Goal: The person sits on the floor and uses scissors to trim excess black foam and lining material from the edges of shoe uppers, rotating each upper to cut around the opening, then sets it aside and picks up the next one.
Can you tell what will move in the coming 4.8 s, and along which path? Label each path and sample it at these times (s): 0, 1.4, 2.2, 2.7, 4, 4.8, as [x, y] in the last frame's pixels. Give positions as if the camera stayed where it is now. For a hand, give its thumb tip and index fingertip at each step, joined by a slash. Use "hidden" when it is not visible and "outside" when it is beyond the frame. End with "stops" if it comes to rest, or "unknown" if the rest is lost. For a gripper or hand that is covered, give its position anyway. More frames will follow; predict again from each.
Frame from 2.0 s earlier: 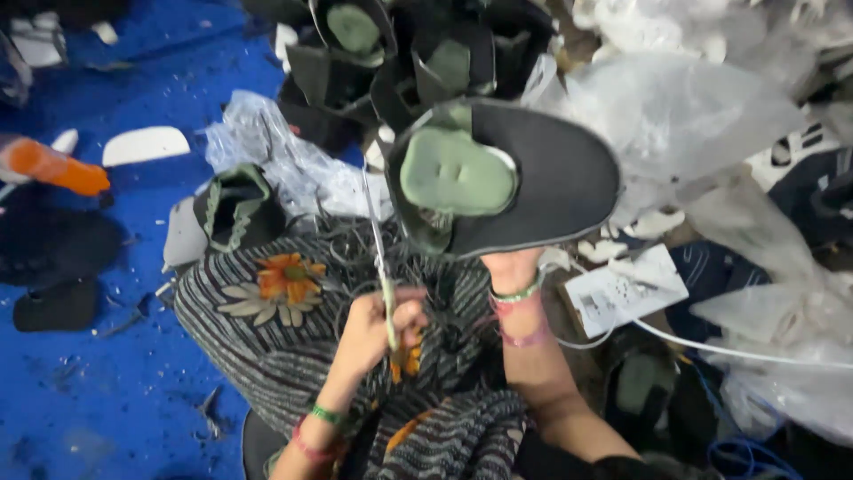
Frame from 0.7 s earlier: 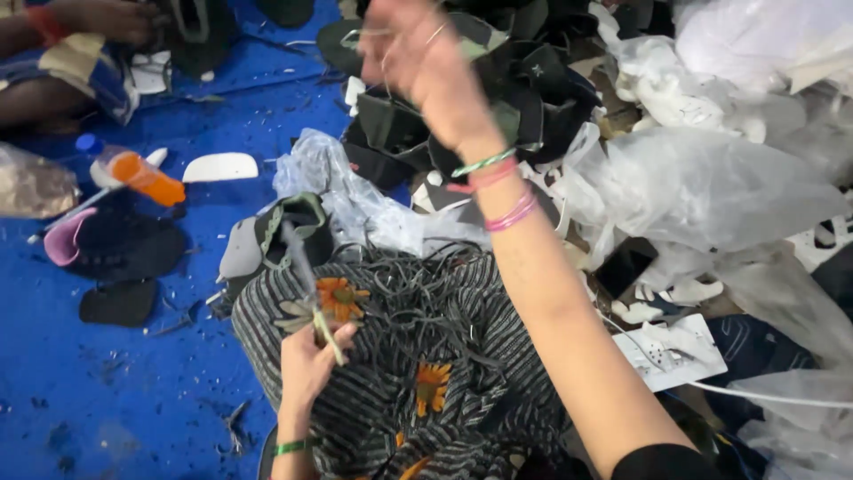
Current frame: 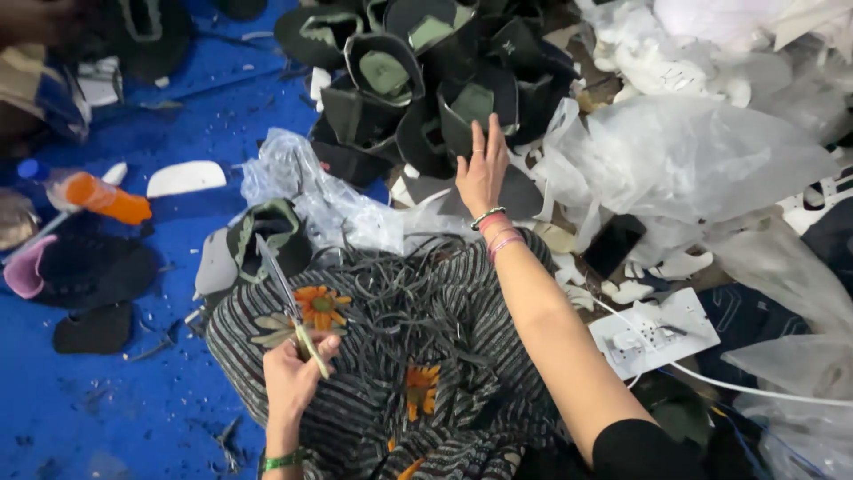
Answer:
large scissors with pale handles: [293, 317] [253, 332] [403, 377] [402, 362] [316, 326] [274, 336]
black shoe upper with green lining: [477, 104] [371, 306] [441, 244] [459, 246] [391, 317] [359, 309]
left hand: [333, 340]/[330, 339] [351, 327]/[325, 323] [425, 427]/[410, 410] [418, 412]/[407, 396] [395, 336]/[368, 361] [356, 337]/[335, 338]
right hand: [457, 161]/[472, 123] [448, 307]/[440, 273] [493, 292]/[481, 247] [482, 322]/[485, 274] [436, 321]/[454, 271] [404, 339]/[422, 293]

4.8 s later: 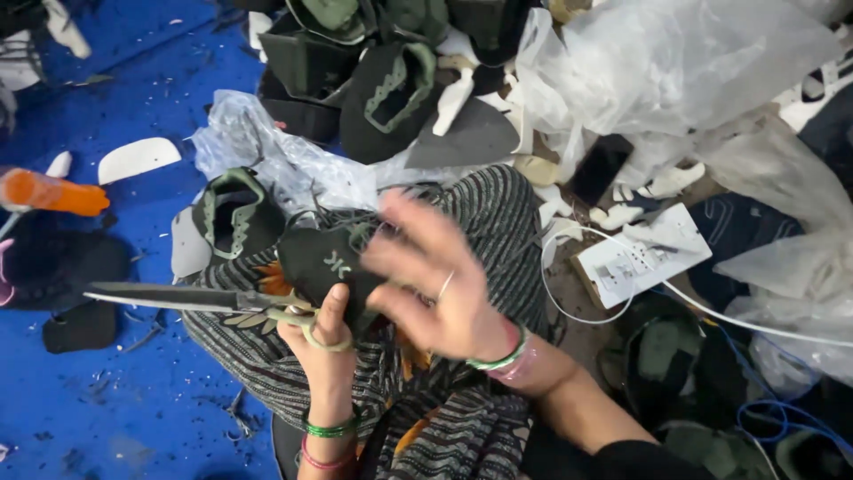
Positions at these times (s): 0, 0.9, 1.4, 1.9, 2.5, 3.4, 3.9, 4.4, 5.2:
large scissors with pale handles: [247, 303] [348, 323] [412, 323] [384, 318] [416, 316] [238, 284] [265, 325] [210, 318] [360, 296]
black shoe upper with green lining: [331, 264] [429, 181] [408, 215] [429, 180] [429, 188] [401, 210] [385, 188] [378, 236] [425, 230]
left hand: [334, 293]/[314, 295] [389, 350]/[376, 328] [419, 360]/[384, 350] [401, 350]/[380, 352] [418, 354]/[387, 363] [336, 266]/[320, 291] [351, 275]/[339, 280] [300, 279]/[273, 287] [424, 302]/[416, 283]
right hand: [366, 300]/[375, 250] [540, 160]/[507, 141] [502, 199]/[472, 169] [539, 191]/[512, 173] [539, 207]/[506, 184] [538, 172]/[485, 156] [519, 171]/[470, 149] [514, 166]/[469, 177] [443, 243]/[429, 202]

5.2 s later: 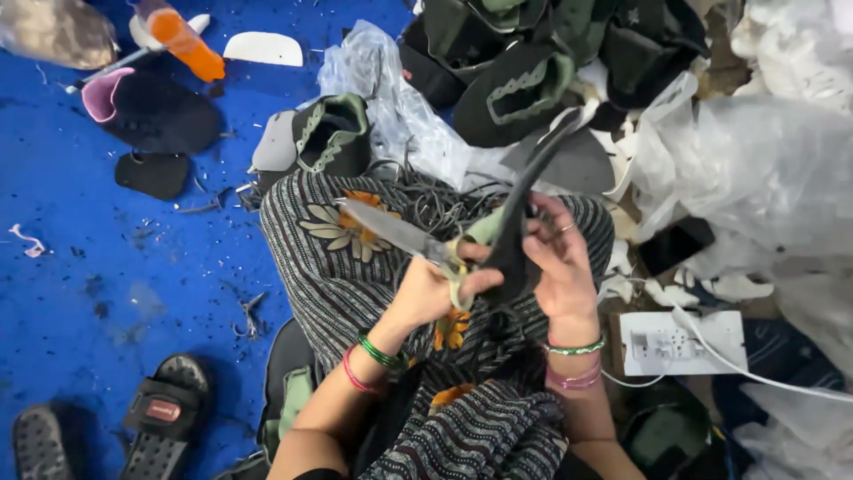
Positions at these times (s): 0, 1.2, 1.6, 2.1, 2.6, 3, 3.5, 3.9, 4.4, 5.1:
large scissors with pale handles: [433, 252] [467, 301] [470, 306] [461, 304] [461, 303] [449, 293] [434, 288] [433, 288] [422, 286] [403, 281]
black shoe upper with green lining: [522, 220] [524, 222] [527, 222] [526, 224] [523, 226] [527, 226] [538, 226] [536, 228] [542, 227] [543, 225]
left hand: [493, 284]/[488, 264] [477, 355]/[491, 343] [480, 361]/[490, 361] [469, 358]/[483, 353] [466, 359]/[480, 355] [452, 345]/[465, 347] [429, 344]/[445, 344] [425, 348]/[445, 340] [408, 346]/[426, 347] [382, 346]/[387, 353]
right hand: [537, 239]/[534, 197] [497, 266]/[525, 223] [509, 261]/[536, 223] [509, 264]/[533, 223] [506, 263]/[531, 223] [503, 272]/[525, 231] [510, 272]/[527, 236] [501, 280]/[514, 247] [511, 278]/[515, 252] [519, 274]/[517, 254]

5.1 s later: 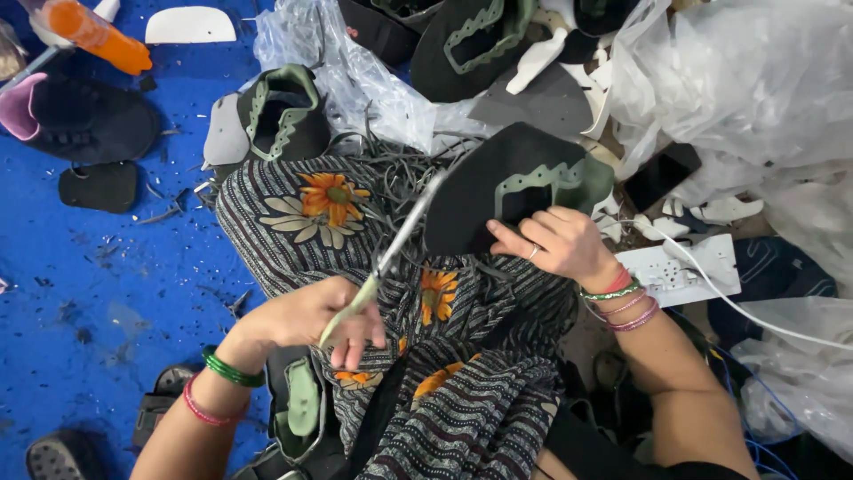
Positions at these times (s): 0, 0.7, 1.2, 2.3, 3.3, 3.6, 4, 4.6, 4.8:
large scissors with pale handles: [377, 271] [437, 260] [461, 294] [433, 261] [315, 202] [327, 185] [338, 183] [430, 173] [387, 162]
black shoe upper with green lining: [513, 187] [547, 161] [562, 145] [538, 166] hidden hidden hidden hidden hidden
black shoe upper with green lining and white edge: [471, 47] [471, 47] [471, 47] [471, 47] [471, 47] [477, 15] [506, 44] [515, 196] [467, 127]
left hand: [364, 342]/[373, 346] [486, 314]/[484, 303] [479, 350]/[485, 352] [457, 309]/[463, 312] [365, 200]/[369, 199] [376, 196]/[374, 190] [390, 201]/[385, 196] [442, 219]/[441, 217] [423, 192]/[423, 194]
right hand: [497, 243]/[489, 223] [505, 182]/[554, 116] [511, 185]/[584, 117] [501, 222]/[554, 138] unknown

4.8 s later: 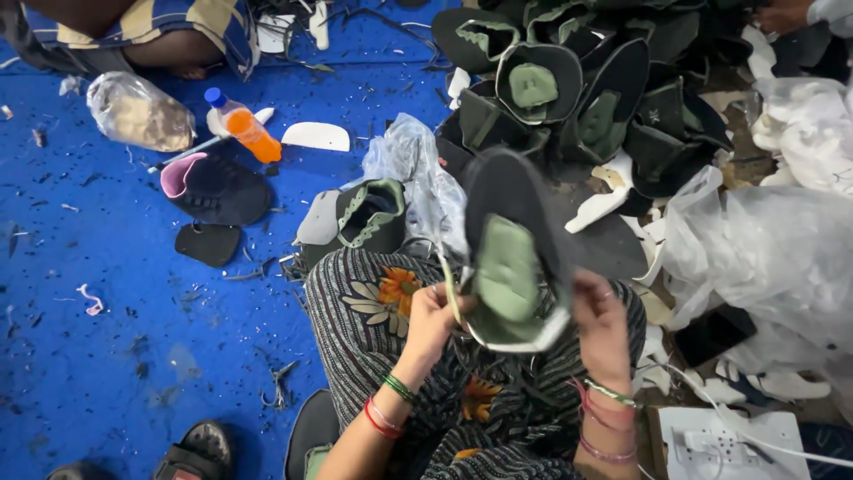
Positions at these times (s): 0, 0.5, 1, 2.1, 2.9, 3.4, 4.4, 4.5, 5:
large scissors with pale handles: [445, 269] [433, 281] [481, 308] [469, 331] [477, 347] [479, 344] stops
black shoe upper with green lining and white edge: [517, 253] [509, 267] [534, 271] [533, 249] [530, 260] [522, 257] [534, 256] stops
left hand: [471, 300]/[471, 303] [466, 324]/[451, 319] [501, 342]/[489, 335] [448, 342]/[435, 336] [480, 374]/[450, 362] [483, 373]/[445, 363] [478, 375]/[450, 371] [480, 376]/[450, 369] [474, 367]/[450, 360]
right hand: [570, 305]/[568, 281] [537, 314]/[537, 287] [571, 302]/[572, 290] [610, 262]/[594, 249] [585, 296]/[583, 265] [579, 302]/[589, 269] [594, 311]/[594, 280] [590, 309]/[596, 278] [583, 313]/[596, 280]

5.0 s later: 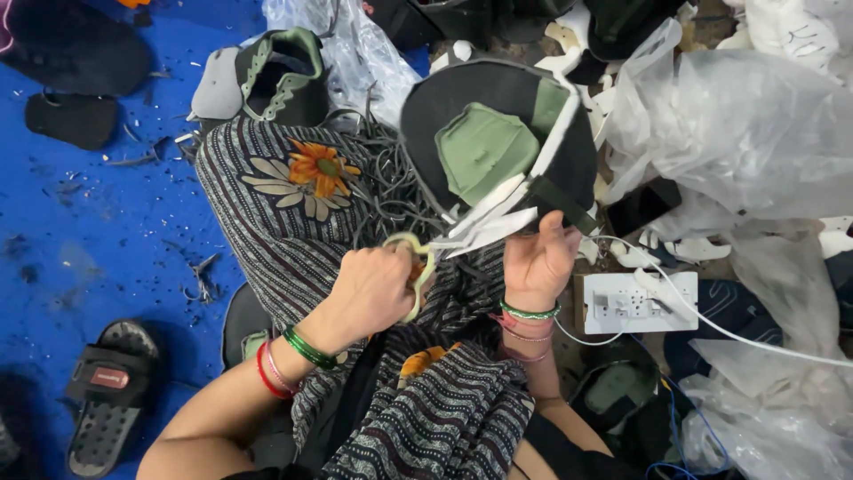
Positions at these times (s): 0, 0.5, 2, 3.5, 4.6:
black shoe upper with green lining and white edge: [496, 147] [497, 149] [510, 156] [506, 154] [518, 161]
left hand: [428, 277]/[402, 269] [442, 290]/[413, 282] [431, 308]/[403, 283] [429, 293]/[406, 286] [439, 285]/[411, 279]
right hand: [551, 217]/[568, 179] [522, 232]/[550, 194] [531, 242]/[539, 216] [514, 233]/[524, 198] [502, 237]/[512, 208]

